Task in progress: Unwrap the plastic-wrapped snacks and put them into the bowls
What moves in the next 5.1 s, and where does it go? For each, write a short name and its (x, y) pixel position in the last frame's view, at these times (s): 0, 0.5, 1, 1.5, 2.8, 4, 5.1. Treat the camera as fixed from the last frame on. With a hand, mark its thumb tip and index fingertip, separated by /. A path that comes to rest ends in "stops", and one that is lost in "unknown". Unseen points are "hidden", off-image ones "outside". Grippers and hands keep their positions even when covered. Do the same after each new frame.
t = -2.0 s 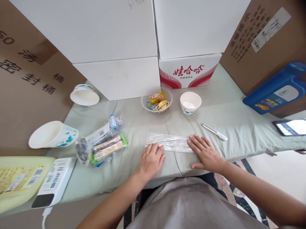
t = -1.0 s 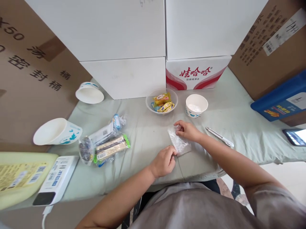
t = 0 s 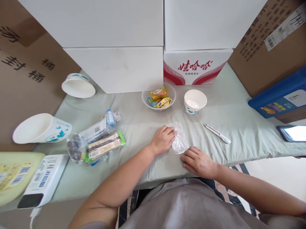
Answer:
clear plastic wrap: (179, 139) (178, 139) (176, 135) (177, 133) (195, 103) stops
clear plastic wrap: (76, 147) (76, 147) (76, 147) (76, 147) (76, 147) (162, 140) (172, 137)
dark snack packets: (75, 148) (75, 148) (75, 148) (75, 148) (75, 148) (161, 136) (171, 136)
left hand: (174, 137)/(178, 134) (175, 139)/(178, 137) (170, 139)/(176, 124) (172, 136)/(172, 131) (168, 132)/(170, 129) (157, 135)/(157, 128) (171, 138)/(170, 134)
right hand: (183, 163)/(181, 158) (183, 154)/(179, 153) (178, 130)/(178, 130) (180, 125)/(180, 124) (206, 112)/(205, 112) (218, 136)/(217, 132) (214, 136)/(211, 133)

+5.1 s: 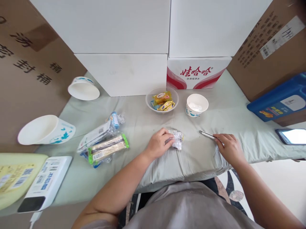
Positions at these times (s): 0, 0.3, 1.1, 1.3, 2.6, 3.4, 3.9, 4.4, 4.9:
clear plastic wrap: (175, 139) (171, 138) (185, 140) (182, 142) (177, 147) (169, 145) (170, 143) (170, 144) (169, 145)
dark snack packets: (174, 138) (171, 138) (177, 137) (178, 138) (181, 139) (157, 122) (156, 127) (153, 100) (160, 100)
left hand: (175, 140)/(174, 136) (161, 127)/(159, 129) (166, 149)/(162, 149) (170, 161)/(166, 159) (177, 146)/(181, 135) (154, 119)/(152, 116) (160, 127)/(156, 124) (150, 98)/(145, 92) (159, 108)/(157, 99)
right hand: (215, 138)/(212, 136) (184, 139)/(184, 131) (214, 137)/(208, 139) (202, 144)/(194, 142) (181, 150)/(182, 128) (181, 145)/(179, 133) stops

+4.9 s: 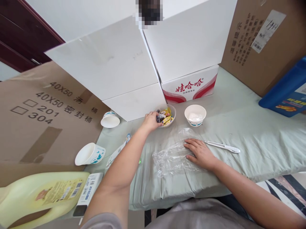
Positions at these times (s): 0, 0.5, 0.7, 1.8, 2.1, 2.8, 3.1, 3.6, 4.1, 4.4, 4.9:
clear plastic wrap: (175, 158) (175, 158) (175, 159) (175, 159) (178, 157) (181, 158) (180, 161) (181, 163) (178, 153) stops
dark snack packets: (160, 117) (155, 120) (154, 118) (149, 121) stops
left hand: (162, 124)/(159, 116) (151, 124)/(155, 120) (150, 122)/(153, 118) (158, 118)/(161, 116) (174, 132)/(177, 130) (177, 164)/(176, 147) (165, 180)/(166, 167) (159, 177)/(160, 181) (156, 149)/(155, 148) (167, 152)/(167, 147) (181, 167)/(180, 149)

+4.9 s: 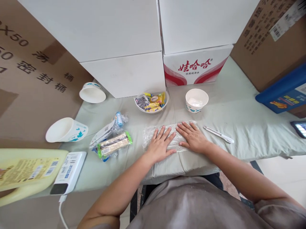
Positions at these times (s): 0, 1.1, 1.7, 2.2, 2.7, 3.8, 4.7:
clear plastic wrap: (174, 137) (171, 135) (172, 136) (178, 153) (167, 138) (169, 140) (166, 137)
left hand: (174, 150)/(175, 133) (145, 135)/(145, 134) (168, 153)/(169, 137) (176, 157)/(178, 153) (163, 156)/(164, 142) (163, 133)/(166, 130) (160, 138)/(164, 124)
right hand: (178, 143)/(176, 129) (194, 129)/(194, 129) (185, 154)/(181, 135) (198, 172)/(189, 171) (167, 131)/(162, 124) (171, 157)/(167, 151) (165, 132)/(167, 131)

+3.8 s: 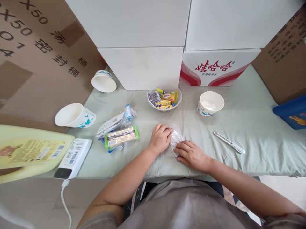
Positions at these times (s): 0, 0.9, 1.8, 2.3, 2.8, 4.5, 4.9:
clear plastic wrap: (176, 141) (173, 137) (174, 134) (209, 105) (212, 103) stops
white snack packet: (110, 125) (110, 125) (110, 125) (110, 125) (110, 125) (85, 110) (172, 132)
clear plastic wrap: (111, 125) (111, 125) (111, 125) (111, 125) (111, 125) (93, 112) (182, 140)
left hand: (171, 133)/(174, 130) (168, 137)/(174, 123) (162, 131)/(166, 125) (154, 119)/(155, 126) (163, 127)/(158, 125) (94, 108)/(85, 103) (170, 129)/(157, 121)
right hand: (177, 158)/(174, 151) (173, 131)/(175, 130) (176, 136)/(174, 136) (208, 109)/(207, 107) (189, 138)/(186, 137) (178, 131)/(176, 132) (193, 133)/(187, 132)

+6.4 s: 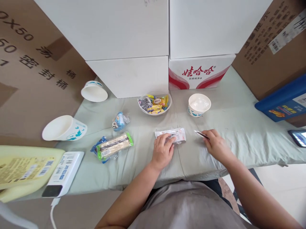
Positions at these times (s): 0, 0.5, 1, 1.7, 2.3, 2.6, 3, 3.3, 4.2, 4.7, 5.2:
white utility knife: (206, 136) (201, 135) (230, 139) stops
white snack packet: (171, 135) (171, 135) (171, 139) (174, 135) (163, 136) (154, 97) (167, 90) (160, 91) stops
clear plastic wrap: (175, 136) (176, 136) (179, 147) (177, 148) (173, 149) (167, 143) (167, 142) (166, 142) (167, 145) (173, 148) (175, 155)
left hand: (171, 144)/(175, 138) (168, 141)/(168, 133) (176, 164)/(177, 165) (175, 143)/(176, 135) (153, 146)/(157, 130) (142, 107)/(144, 89) (156, 87)/(165, 87) (157, 87)/(161, 89) (178, 95)/(182, 96) (150, 143)/(153, 137) (152, 174)/(155, 178)
right hand: (204, 138)/(200, 134) (201, 136)/(198, 132) (203, 141)/(197, 137) (181, 131)/(175, 127) (180, 131)/(176, 127) (179, 132)/(176, 127) (180, 131)/(176, 127) (179, 131)/(176, 127) (178, 136)/(176, 128) (191, 147)/(192, 134) (206, 170)/(201, 170)

